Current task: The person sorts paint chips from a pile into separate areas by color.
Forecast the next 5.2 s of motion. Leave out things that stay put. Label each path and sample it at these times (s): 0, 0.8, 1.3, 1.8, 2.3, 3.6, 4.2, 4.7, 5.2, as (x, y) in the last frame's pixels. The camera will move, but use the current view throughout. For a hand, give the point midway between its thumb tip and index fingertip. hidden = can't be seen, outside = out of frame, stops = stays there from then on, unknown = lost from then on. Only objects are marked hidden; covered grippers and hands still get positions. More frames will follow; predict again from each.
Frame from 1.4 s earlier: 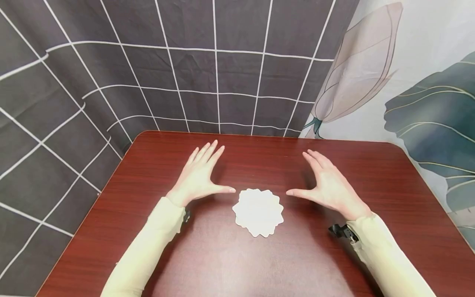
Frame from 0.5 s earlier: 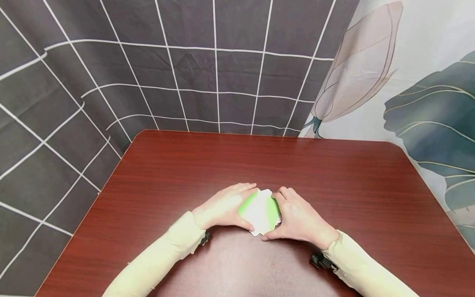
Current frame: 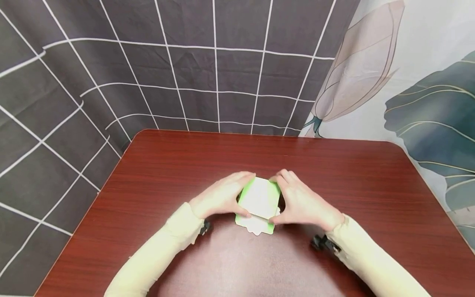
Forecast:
green paint chip: (260, 198) (240, 159) stops
pale pink paint chip: hidden (258, 211) (258, 211) (258, 211) (257, 210) (279, 165) (282, 163) (279, 167) (279, 167)
left hand: (256, 195) (237, 159) (238, 159) (252, 198) (253, 213) (272, 165) (277, 165) (277, 159) (266, 178)
right hand: (272, 202) (252, 158) (253, 159) (263, 188) (263, 208) (290, 166) (292, 164) (291, 158) (280, 172)

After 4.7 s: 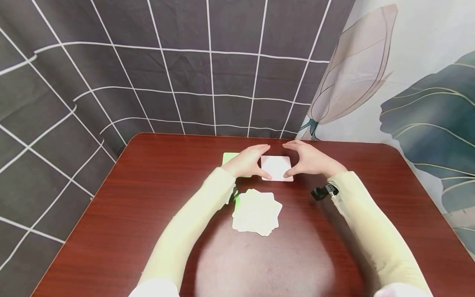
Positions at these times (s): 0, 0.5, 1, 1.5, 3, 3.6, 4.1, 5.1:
green paint chip: (258, 211) (258, 211) (257, 212) (256, 213) (236, 160) stops
left hand: (274, 162) (263, 182) (253, 211) (253, 213) (235, 160) (234, 163) (241, 166) (255, 215)
right hand: (287, 161) (276, 176) (267, 216) (268, 220) (247, 161) (245, 164) (252, 161) (272, 214)

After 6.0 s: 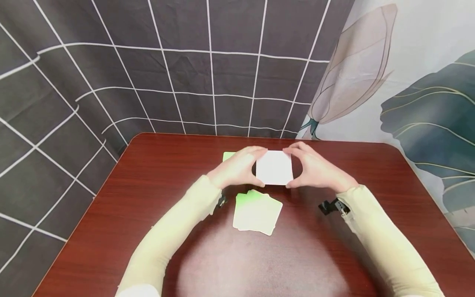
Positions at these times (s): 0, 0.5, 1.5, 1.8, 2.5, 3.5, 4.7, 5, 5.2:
pale pink paint chip: (275, 167) (278, 159) (277, 166) (271, 169) stops
green paint chip: (258, 211) (258, 211) (258, 211) (258, 211) (258, 211) (260, 211) (236, 146) (236, 159) (236, 163)
left hand: (269, 168) (274, 158) (274, 165) (270, 160) (260, 201) (258, 209) (233, 146) (233, 158) (233, 161)
right hand: (289, 169) (293, 158) (291, 164) (290, 160) (274, 194) (271, 216) (249, 146) (248, 160) (248, 163)

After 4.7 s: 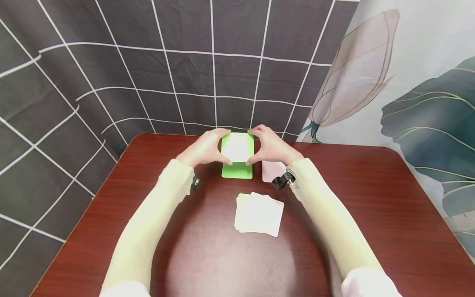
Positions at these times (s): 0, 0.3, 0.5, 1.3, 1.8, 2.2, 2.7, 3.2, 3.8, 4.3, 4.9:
green paint chip: (237, 148) (237, 160) (237, 164) stops
pale pink paint chip: (264, 214) (264, 214) (264, 214) (264, 214) (264, 214) (263, 214) (264, 213) (275, 176) (279, 165) (278, 171) (276, 174)
left hand: (234, 147) (234, 160) (234, 163) (247, 168) (258, 203) (261, 213) (261, 212) (271, 176) (275, 164) (275, 170) (271, 167)
right hand: (250, 148) (249, 161) (249, 165) (259, 162) (270, 194) (276, 215) (277, 217) (288, 177) (290, 164) (289, 170) (284, 168)

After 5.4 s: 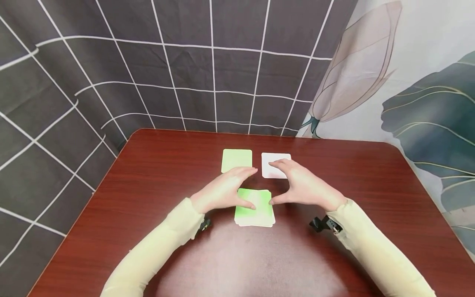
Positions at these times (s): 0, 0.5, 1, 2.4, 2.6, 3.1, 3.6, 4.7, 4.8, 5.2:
green paint chip: (254, 207) (254, 208) (254, 208) (239, 151) (238, 155) (237, 162) stops
left hand: (259, 189) (252, 206) (252, 208) (236, 151) (235, 154) (234, 160) (237, 159) (253, 208) stops
right hand: (273, 183) (266, 209) (267, 212) (251, 152) (249, 155) (248, 161) (250, 155) (266, 199) (267, 204) (266, 212)

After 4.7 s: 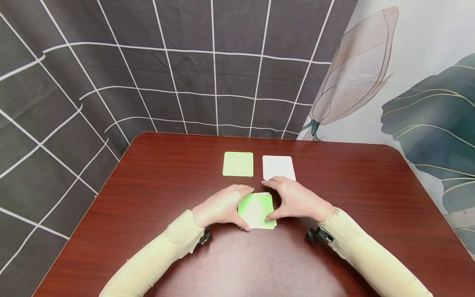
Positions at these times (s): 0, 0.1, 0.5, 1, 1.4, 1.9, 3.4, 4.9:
green paint chip: (257, 210) (257, 211) (256, 210) (256, 211) (257, 209) (266, 188) (238, 162) (239, 163)
left hand: (254, 210) (254, 211) (254, 210) (254, 211) (255, 209) (263, 188) (234, 160) (253, 196)
right hand: (267, 202) (268, 206) (268, 214) (268, 214) (269, 212) (279, 190) (248, 161) (264, 179)

